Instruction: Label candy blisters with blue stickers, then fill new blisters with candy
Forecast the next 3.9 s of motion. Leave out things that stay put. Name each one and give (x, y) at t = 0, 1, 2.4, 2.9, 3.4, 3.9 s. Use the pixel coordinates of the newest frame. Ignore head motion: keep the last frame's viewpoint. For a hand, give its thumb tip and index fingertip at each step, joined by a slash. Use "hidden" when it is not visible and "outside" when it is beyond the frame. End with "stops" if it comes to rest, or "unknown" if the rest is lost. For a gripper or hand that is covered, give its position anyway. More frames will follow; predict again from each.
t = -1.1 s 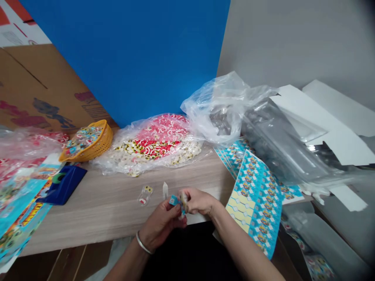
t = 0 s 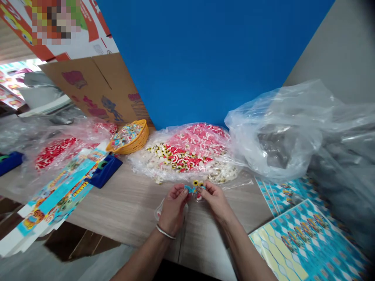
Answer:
blue sticker label: hidden hidden hidden hidden (274, 244) (350, 269)
blue and yellow sticker sheet: (305, 244) (305, 244) outside outside (286, 277) (279, 258)
right hand: (198, 189)/(198, 192) (192, 190)/(193, 191) (290, 239)/(281, 237) (275, 255)/(268, 245) (283, 246)/(280, 248) outside/(356, 279)

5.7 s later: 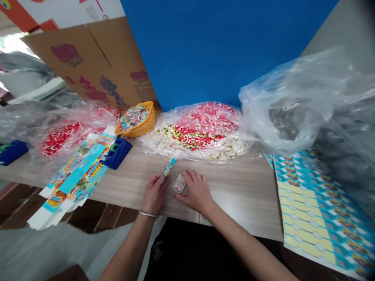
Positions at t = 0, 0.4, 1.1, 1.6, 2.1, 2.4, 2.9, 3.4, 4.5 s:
clear blister with face candy: (180, 183) (217, 196) (225, 198) (222, 199) (206, 213) (196, 222) (206, 211) (233, 217) (227, 200)
blue sticker label: (169, 168) (201, 176) (227, 203) (224, 195) (204, 211) (194, 219) (207, 211) (230, 214) (229, 200)
left hand: (165, 177)/(163, 177) (195, 183)/(194, 183) (224, 201)/(219, 198) (217, 193)/(215, 190) (199, 221)/(191, 227) (197, 220)/(197, 223) (208, 211)/(205, 214) (236, 215)/(233, 213) (227, 198)/(227, 192)
right hand: (179, 194)/(182, 174) (214, 207)/(211, 184) (234, 204)/(236, 206) (231, 199)/(232, 193) (216, 212)/(214, 206) (204, 219)/(202, 211) (223, 212)/(224, 218) (232, 211)/(228, 211) (232, 203)/(226, 201)

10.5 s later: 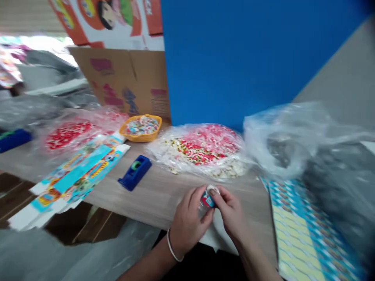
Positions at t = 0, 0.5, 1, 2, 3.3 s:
clear blister with face candy: (209, 198) (238, 237) (228, 222) (222, 220) (219, 218)
blue sticker label: (208, 200) (238, 238) (226, 223) (223, 221) (219, 218)
left hand: (212, 214)/(205, 187) (232, 235)/(231, 234) (232, 236)/(222, 223) (221, 222)/(221, 221) (218, 215)/(219, 206)
right hand: (212, 190)/(207, 191) (239, 225)/(234, 232) (231, 227)/(231, 229) (224, 225)/(230, 220) (227, 221)/(223, 220)

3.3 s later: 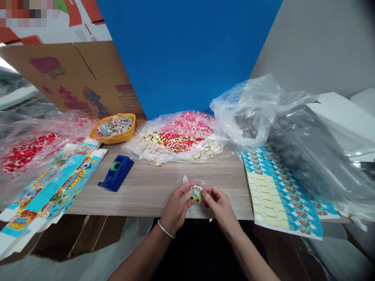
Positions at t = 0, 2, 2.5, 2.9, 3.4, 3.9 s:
blue and yellow sticker sheet: (279, 194) (279, 194) (279, 194) (279, 194) (270, 193) (276, 193)
right hand: (203, 192)/(201, 193) (211, 201)/(210, 210) (211, 201)/(210, 210) (271, 184)/(266, 186) (272, 160)/(269, 159) (250, 173)/(245, 175)

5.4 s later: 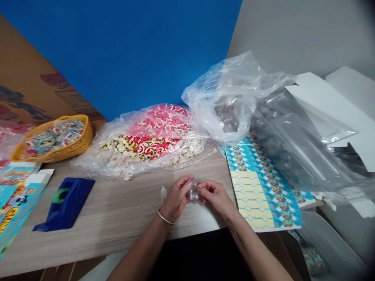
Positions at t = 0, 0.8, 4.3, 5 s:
empty clear blister: (194, 192) (193, 186) (209, 187) (198, 197)
left hand: (191, 182)/(192, 177) (188, 180)/(189, 174) (213, 192)/(210, 186) (203, 199)/(202, 191)
right hand: (198, 187)/(200, 192) (199, 185)/(200, 189) outside (204, 201)/(205, 204)

